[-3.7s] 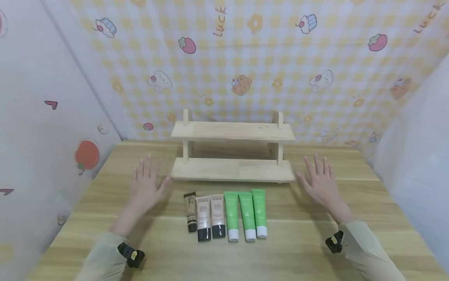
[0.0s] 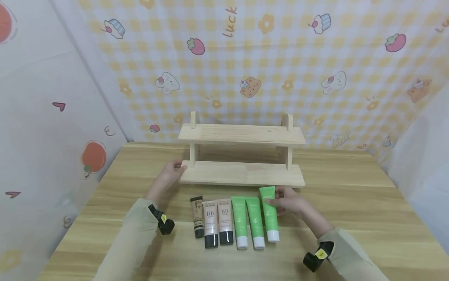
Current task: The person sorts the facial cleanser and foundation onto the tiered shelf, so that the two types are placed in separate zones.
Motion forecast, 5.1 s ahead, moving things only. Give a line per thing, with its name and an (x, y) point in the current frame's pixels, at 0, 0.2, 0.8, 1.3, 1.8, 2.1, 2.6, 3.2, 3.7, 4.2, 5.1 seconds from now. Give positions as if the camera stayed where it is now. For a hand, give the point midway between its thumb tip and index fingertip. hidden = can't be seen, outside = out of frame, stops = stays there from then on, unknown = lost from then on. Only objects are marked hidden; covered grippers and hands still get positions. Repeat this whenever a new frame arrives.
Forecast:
green facial cleanser tube: (270, 213) (268, 210) (254, 197) (246, 191) (241, 187) (237, 184) (231, 178) (225, 171) (222, 163) (217, 152) (208, 135)
right hand: (264, 200) (262, 196) (247, 185) (240, 178) (235, 174) (231, 171) (224, 165) (219, 158) (216, 150) (210, 139) (203, 122)

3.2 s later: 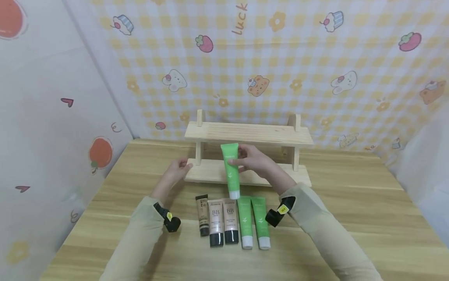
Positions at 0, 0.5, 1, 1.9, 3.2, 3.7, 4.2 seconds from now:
green facial cleanser tube: (232, 170) (229, 162) (224, 151) (215, 133) (211, 107) (209, 111) (208, 111)
right hand: (226, 157) (223, 149) (217, 137) (210, 120) (208, 97) (205, 101) (204, 101)

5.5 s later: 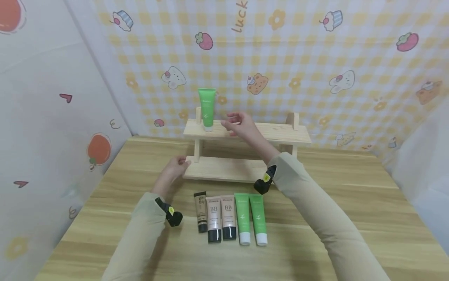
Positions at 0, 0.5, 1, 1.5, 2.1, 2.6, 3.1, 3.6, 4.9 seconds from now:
right hand: (221, 118) (225, 134) (232, 150) (239, 165) (246, 181) (254, 189) (260, 196) (255, 202) (254, 201)

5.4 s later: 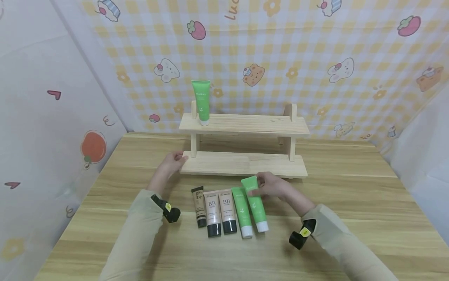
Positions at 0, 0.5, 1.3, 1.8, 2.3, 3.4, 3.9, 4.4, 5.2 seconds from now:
green facial cleanser tube: (256, 204) (253, 191) (250, 170) (249, 151) (248, 140) (245, 116) (243, 108) (241, 104) (242, 103)
right hand: (247, 191) (244, 179) (243, 158) (244, 139) (242, 128) (241, 103) (240, 96) (237, 92) (239, 91)

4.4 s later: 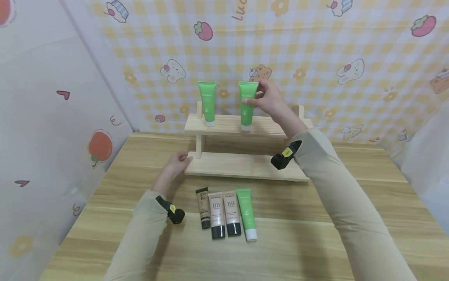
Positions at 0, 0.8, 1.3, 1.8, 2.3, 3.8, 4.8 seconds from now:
right hand: (244, 93) (246, 93) (246, 94) (248, 101) (253, 107) (243, 161) (245, 196)

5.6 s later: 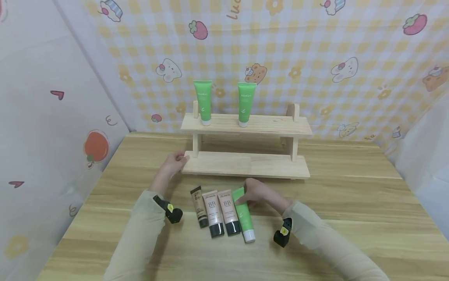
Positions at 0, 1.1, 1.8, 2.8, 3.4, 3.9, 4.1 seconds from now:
green facial cleanser tube: (244, 215) (248, 203) (255, 190) (267, 166) (271, 155) (276, 145) (278, 140)
right hand: (236, 201) (241, 189) (247, 176) (264, 155) (269, 144) (275, 133) (278, 130)

